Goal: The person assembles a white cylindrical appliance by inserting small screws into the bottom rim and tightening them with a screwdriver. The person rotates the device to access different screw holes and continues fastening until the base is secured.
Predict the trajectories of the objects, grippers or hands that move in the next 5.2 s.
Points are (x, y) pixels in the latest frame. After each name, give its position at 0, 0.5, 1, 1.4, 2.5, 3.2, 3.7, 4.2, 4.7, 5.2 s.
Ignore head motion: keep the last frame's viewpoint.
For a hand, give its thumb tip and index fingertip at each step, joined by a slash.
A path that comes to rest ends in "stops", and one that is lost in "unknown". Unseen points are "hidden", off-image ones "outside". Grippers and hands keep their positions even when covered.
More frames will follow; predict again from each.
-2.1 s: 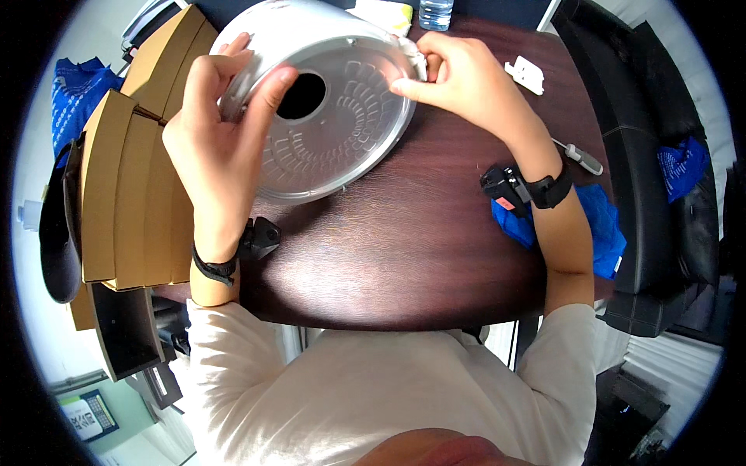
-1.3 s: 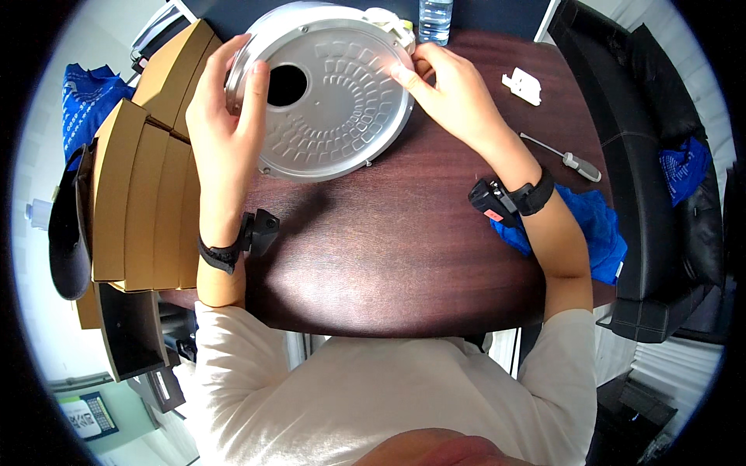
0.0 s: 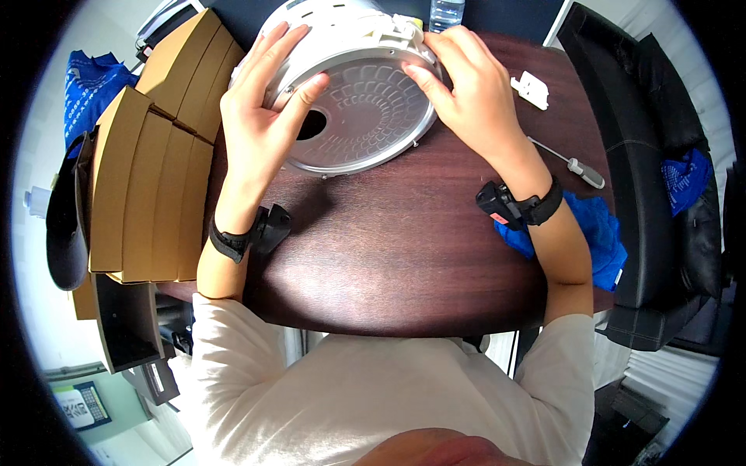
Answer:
white cylindrical appliance with silver plate: (340, 84) (337, 89) (331, 91) (342, 95) (325, 95) (314, 92) stops
small silver screw: hidden hidden hidden (494, 134) hidden (369, 86) (378, 79) stops
left hand: (324, 83)/(304, 33) (338, 100)/(298, 41) (317, 101)/(289, 44) (319, 99)/(293, 42) (340, 99)/(294, 49) (340, 100)/(293, 47) (346, 99)/(302, 41) stops
right hand: (405, 74)/(423, 45) (394, 93)/(408, 56) (385, 100)/(396, 57) (480, 73)/(488, 80) (496, 128)/(510, 132) (376, 96)/(370, 79) (382, 91)/(383, 75) (381, 96)/(384, 85) (380, 86)/(399, 88) (381, 84)/(395, 89)

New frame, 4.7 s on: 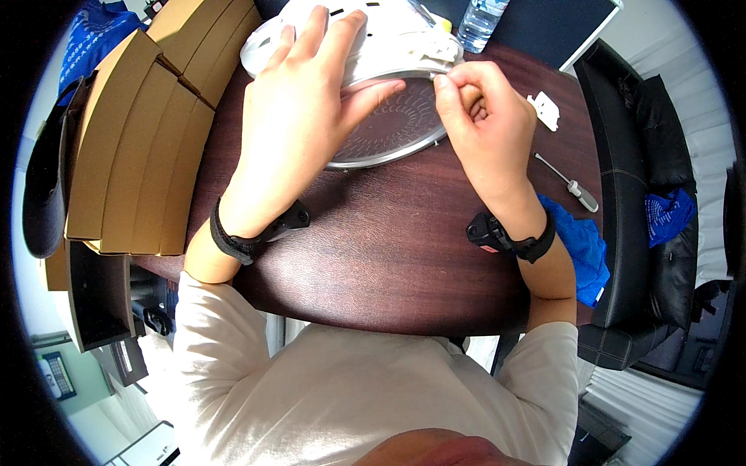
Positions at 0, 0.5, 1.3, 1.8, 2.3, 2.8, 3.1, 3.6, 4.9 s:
right hand: (432, 81)/(451, 87) (432, 79)/(445, 87) (432, 81)/(427, 90) (432, 85)/(449, 80) (430, 83)/(450, 82) (430, 83)/(452, 86) (436, 84)/(455, 86) (434, 82)/(453, 83) (445, 82)/(461, 89)

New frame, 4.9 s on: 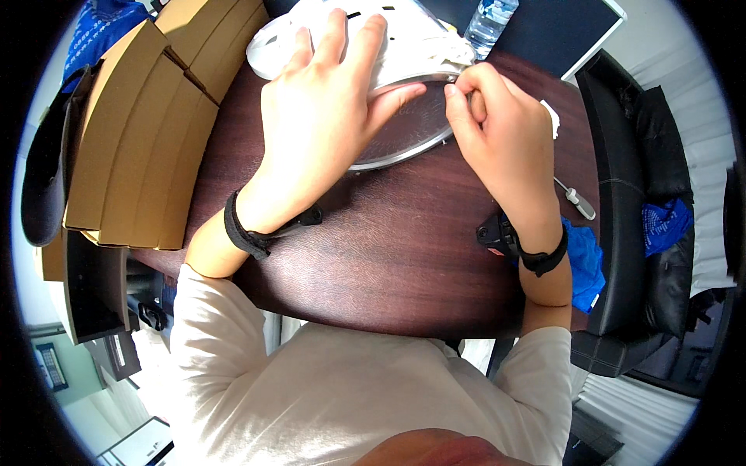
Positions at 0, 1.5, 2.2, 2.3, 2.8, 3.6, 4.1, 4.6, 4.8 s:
left hand: (415, 90)/(385, 19) (407, 86)/(372, 19) (412, 86)/(381, 15) (410, 87)/(378, 16) (413, 88)/(382, 17) (416, 83)/(384, 16) (418, 84)/(383, 18) (409, 82)/(370, 20) (403, 83)/(360, 20)
right hand: (451, 87)/(467, 94) (458, 80)/(456, 98) (449, 70)/(455, 86) (450, 69)/(454, 89) (445, 79)/(462, 85) (517, 138)/(533, 152) (507, 154)/(519, 156) (504, 145)/(513, 149) (499, 101)/(503, 111)

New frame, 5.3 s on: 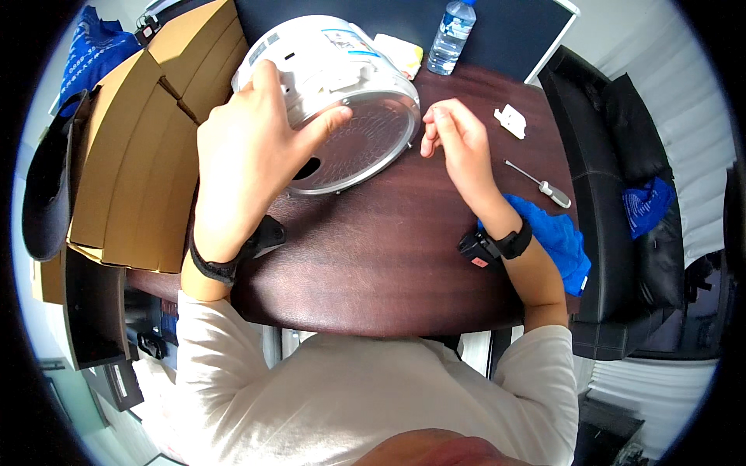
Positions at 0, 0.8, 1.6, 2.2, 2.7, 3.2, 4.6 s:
left hand: (341, 112)/(279, 82) (348, 113)/(328, 61) (348, 111)/(333, 62) stops
right hand: (436, 108)/(425, 120) (389, 116)/(395, 116) (393, 113)/(404, 115) (394, 110)/(404, 117) (393, 114)/(403, 110) (392, 118)/(401, 112) (399, 106)/(409, 109)

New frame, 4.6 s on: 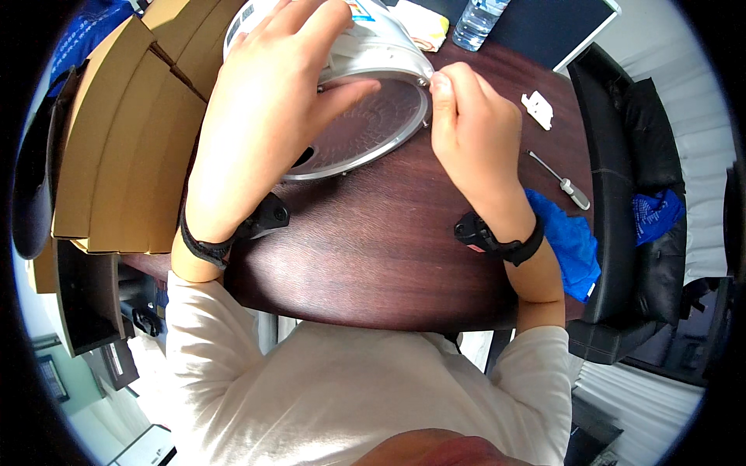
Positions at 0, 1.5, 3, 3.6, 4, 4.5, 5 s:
white cylindrical appliance with silver plate: (330, 75) (315, 83) (313, 85) (318, 83) (342, 90) (357, 78) (331, 77)
small silver screw: (423, 82) (431, 81) (432, 80) (433, 77) (435, 82) (456, 81) hidden
gray-handled screwdriver: (567, 184) (567, 184) (567, 184) (567, 184) (567, 184) (562, 179) (593, 120)
left hand: (365, 79)/(355, 16) (370, 83)/(360, 9) (367, 75)/(356, 14) (373, 71)/(355, 17) (386, 86)/(369, 11) (378, 74)/(393, 1) (387, 75)/outside
right hand: (427, 82)/(439, 86) (427, 84)/(428, 97) (430, 91)/(449, 94) (445, 81)/(435, 96) (572, 158)/(582, 160) (557, 183)/(562, 170) (590, 126)/(587, 127)

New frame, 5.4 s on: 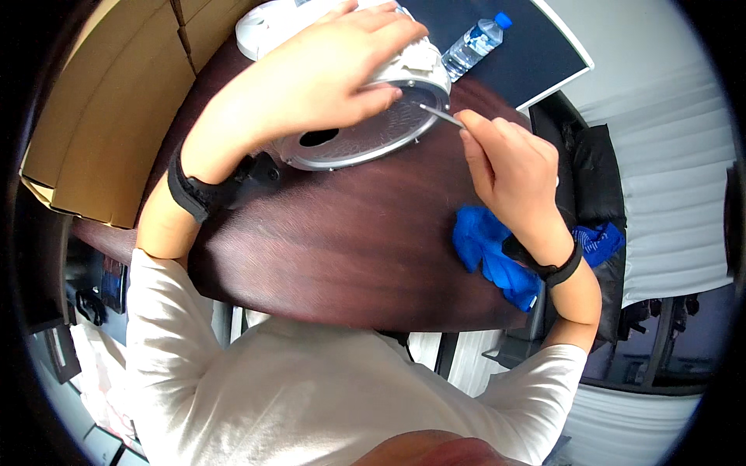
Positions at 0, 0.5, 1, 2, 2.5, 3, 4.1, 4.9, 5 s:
white cylindrical appliance with silver plate: (350, 72) (349, 75) (355, 74) (355, 72) (358, 72) (361, 72) (363, 73) (367, 74) hidden
gray-handled screwdriver: (480, 132) (472, 120) (483, 126) (496, 148) (502, 132) (447, 182) (501, 133) stops
left hand: (391, 83)/(431, 28) (394, 81)/(441, 31) (398, 81)/(446, 36) (406, 81)/(440, 32) (404, 81)/(441, 31) (404, 82)/(437, 29) (405, 82)/(441, 29) (411, 82)/(448, 30) unknown
right hand: (468, 138)/(464, 119) (463, 131)/(458, 108) (469, 130)/(464, 108) (454, 134)/(455, 113) (457, 121)/(458, 103) (429, 130)/(402, 132) (458, 121)/(452, 98) stops

